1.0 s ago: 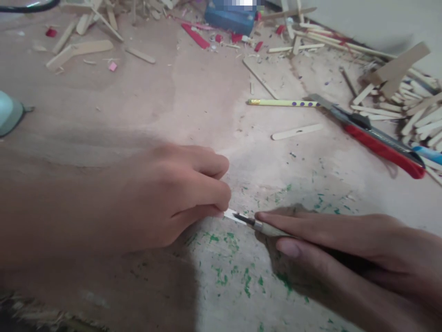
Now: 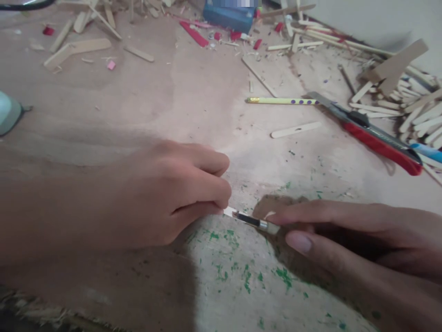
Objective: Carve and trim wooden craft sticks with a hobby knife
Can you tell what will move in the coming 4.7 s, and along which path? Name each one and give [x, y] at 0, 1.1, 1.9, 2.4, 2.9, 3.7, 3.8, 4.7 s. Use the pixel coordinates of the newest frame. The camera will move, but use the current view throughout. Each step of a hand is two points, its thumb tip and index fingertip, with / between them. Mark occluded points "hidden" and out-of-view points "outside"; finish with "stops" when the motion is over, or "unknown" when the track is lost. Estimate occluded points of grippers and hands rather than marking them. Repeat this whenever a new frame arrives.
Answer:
hobby knife with pale handle: hidden [275, 224] [269, 224] [266, 225] stops

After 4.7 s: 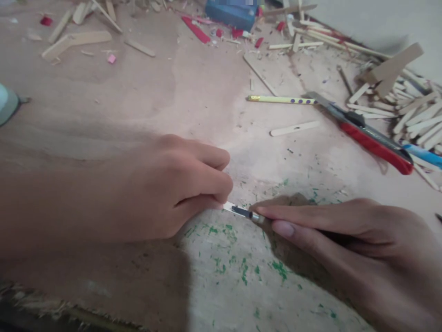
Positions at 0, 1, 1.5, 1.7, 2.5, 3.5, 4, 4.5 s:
hobby knife with pale handle: [263, 220] [273, 220] [269, 222] [269, 220] [252, 212] [254, 211] [246, 205] [252, 207]
notched wooden craft stick: [233, 208] [235, 204] [232, 201] [231, 200] [228, 195] [224, 191] stops
right hand: [265, 228]/[248, 222] [270, 223]/[245, 218] [279, 232]/[242, 217] [279, 229]/[248, 215] [276, 231]/[244, 207] [275, 221]/[250, 206] [263, 219]/[242, 200] [273, 215]/[246, 208]

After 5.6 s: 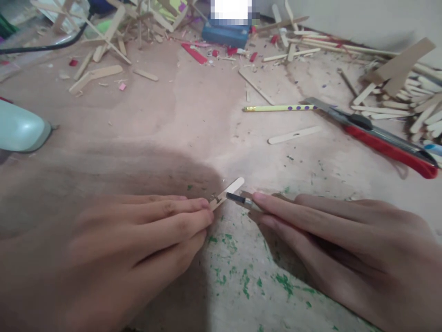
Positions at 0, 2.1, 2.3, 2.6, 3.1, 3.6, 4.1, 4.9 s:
notched wooden craft stick: [222, 196] [245, 198] [223, 203] [218, 203] [217, 201] [224, 201] [236, 196] [234, 199]
left hand: [176, 271]/[226, 253] [219, 211]/[196, 223] [213, 191]/[192, 211] [210, 195]/[188, 209] [195, 204]/[200, 217] [207, 192]/[204, 210] [202, 237]/[209, 230] [207, 194]/[186, 207]

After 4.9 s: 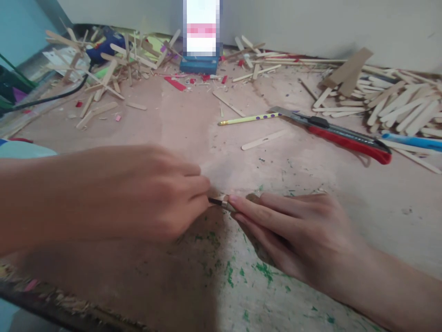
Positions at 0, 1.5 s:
hobby knife with pale handle: [231, 207] [251, 190]
notched wooden craft stick: [215, 200] [198, 190]
left hand: [190, 198]/[176, 212] [184, 178]/[187, 204]
right hand: [239, 213]/[226, 202] [264, 192]/[237, 184]

